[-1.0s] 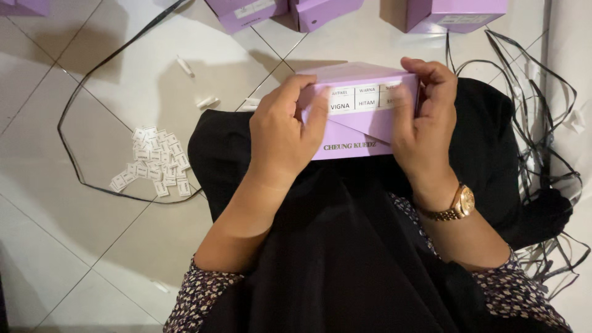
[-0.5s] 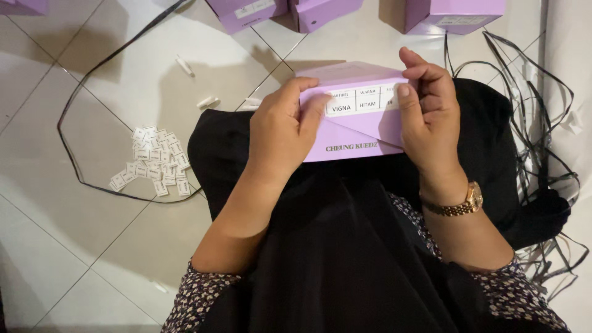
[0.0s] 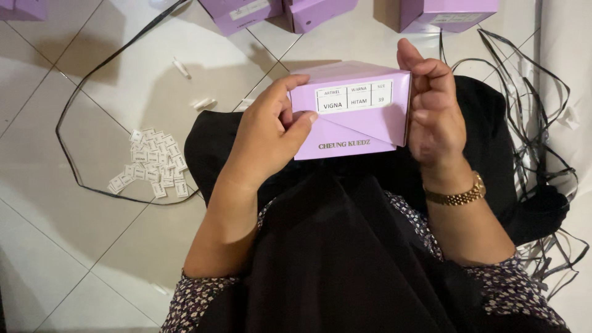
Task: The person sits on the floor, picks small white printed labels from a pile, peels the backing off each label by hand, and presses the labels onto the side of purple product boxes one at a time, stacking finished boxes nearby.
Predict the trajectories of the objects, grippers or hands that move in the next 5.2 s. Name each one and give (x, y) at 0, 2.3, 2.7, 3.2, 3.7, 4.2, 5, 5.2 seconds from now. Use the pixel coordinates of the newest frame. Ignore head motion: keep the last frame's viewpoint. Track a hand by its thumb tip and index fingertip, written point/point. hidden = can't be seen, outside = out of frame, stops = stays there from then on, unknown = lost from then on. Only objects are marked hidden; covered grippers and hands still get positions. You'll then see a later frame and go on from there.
purple product box: (350, 111) outside stops
white printed label: hidden (152, 137) (136, 129) (218, 116) (270, 67) (320, 35) (314, 50) (314, 51)
left hand: (313, 118)/(306, 80) (155, 139)/(149, 143) (135, 130)/(137, 132) (196, 121)/(187, 100) (230, 113)/(233, 99) (276, 77)/(278, 77) (285, 93)/(289, 90) (286, 93)/(289, 91)

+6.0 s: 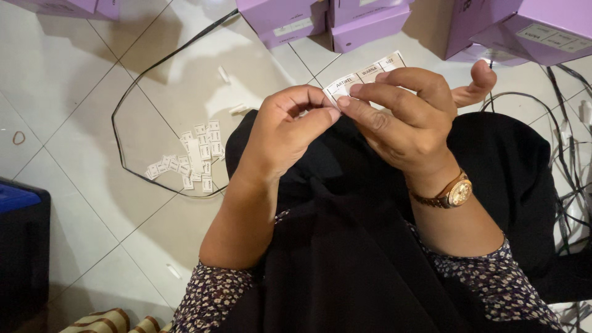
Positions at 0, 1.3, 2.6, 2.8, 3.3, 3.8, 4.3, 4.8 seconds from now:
purple product box: hidden hidden hidden hidden hidden outside (455, 73) (423, 141)
white printed label: (365, 77) (340, 98) (352, 70) (354, 66) (343, 38) outside (364, 82) (386, 104)
left hand: (333, 113)/(335, 110) (335, 109)/(331, 103) (341, 75)/(341, 75) (342, 65)/(345, 81) (323, 64)/(319, 64) (339, 7)/outside (287, 177)/(308, 146) (304, 199)/(331, 141)
right hand: (343, 98)/(335, 99) (351, 111)/(353, 106) (399, 49)/(406, 58) (358, 74)/(363, 80) (369, 69)/(403, 6) outside (503, 136)/(570, 60) (494, 142)/(546, 76)

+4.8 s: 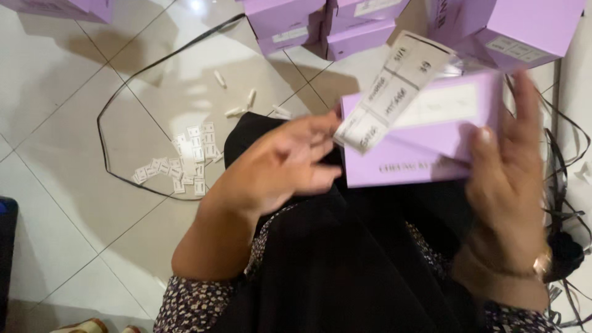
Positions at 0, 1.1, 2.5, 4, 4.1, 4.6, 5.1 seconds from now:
white printed label: (393, 91) (420, 86) (419, 134) (419, 149) stops
left hand: (319, 180)/(343, 127) (380, 101)/(381, 96) (377, 141)/(379, 131) (384, 151)/(375, 133) (385, 152)/(375, 134) (386, 149)/(380, 135) (384, 149)/(382, 132)
right hand: (479, 128)/(516, 73) (464, 77)/(463, 80) (459, 127)/(457, 134) (446, 140)/(455, 150) (446, 139)/(455, 150) (444, 140)/(454, 148) (439, 138)/(451, 149)

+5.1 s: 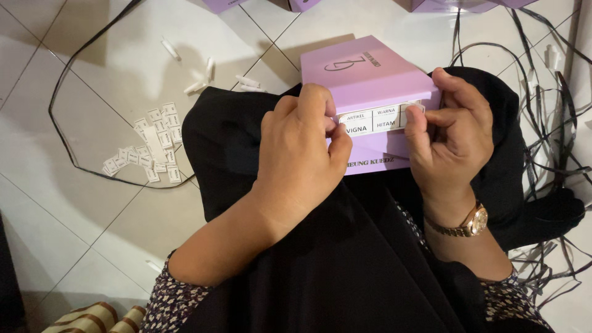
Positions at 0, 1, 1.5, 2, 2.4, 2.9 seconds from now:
white printed label: (380, 119) (381, 113) (386, 120) (396, 117) (388, 107) (386, 98)
left hand: (340, 129)/(331, 112) (333, 126)/(322, 104) (359, 126)/(333, 98) (365, 122)/(341, 93) (372, 114)/(339, 83) (342, 96)/(339, 82)
right hand: (410, 106)/(423, 117) (407, 100)/(423, 114) (393, 114)/(430, 113) (404, 106)/(473, 97) (438, 86)/(468, 83) (427, 94)/(454, 78)

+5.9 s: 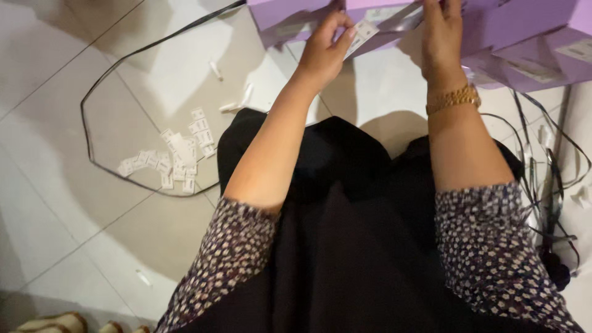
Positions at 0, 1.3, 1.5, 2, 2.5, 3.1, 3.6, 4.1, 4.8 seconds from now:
purple product box: (388, 17) (384, 100) (380, 98) (395, 78) stops
white printed label: (361, 37) (340, 110) (337, 107) (390, 94) (404, 71) (407, 84) (377, 77) (385, 88) (474, 59)
left hand: (359, 25)/(356, 21) (328, 108)/(326, 106) (326, 106)/(323, 98) (379, 88)/(380, 82) (350, 102)/(356, 78) (348, 100)/(350, 99) (355, 100)/(357, 94) (363, 108)/(364, 103) (256, 85)/(255, 82)
right hand: outside (413, 119)/(444, 41) (405, 120)/(438, 45) (406, 116)/(423, 60) (430, 77)/(436, 76) (433, 82)/(445, 89) (391, 97)/(420, 64) (374, 109)/(378, 103) (536, 60)/(515, 59)

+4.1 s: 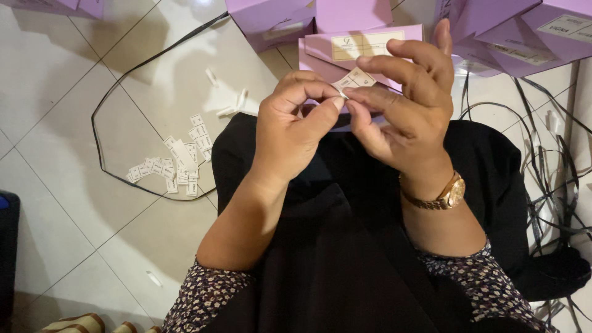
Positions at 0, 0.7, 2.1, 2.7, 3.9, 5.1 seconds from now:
purple product box: (361, 71) (361, 71) (361, 71) (361, 71) (360, 132) (359, 134)
white printed label: (356, 81) (444, 47) (351, 66) (373, 57) (369, 119) (362, 123)
white label backing paper: hidden (259, 81) (208, 99) stops
left hand: (337, 102)/(337, 97) (241, 87)/(239, 85) (316, 90)/(314, 87) (334, 59)/(321, 26) (333, 112)/(318, 91) (331, 117)/(316, 99)
right hand: (347, 103)/(350, 96) (504, 43)/(484, 44) (355, 100)/(411, 46) (418, 46)/(423, 50) (403, 113)/(409, 124) (394, 118)/(403, 127)

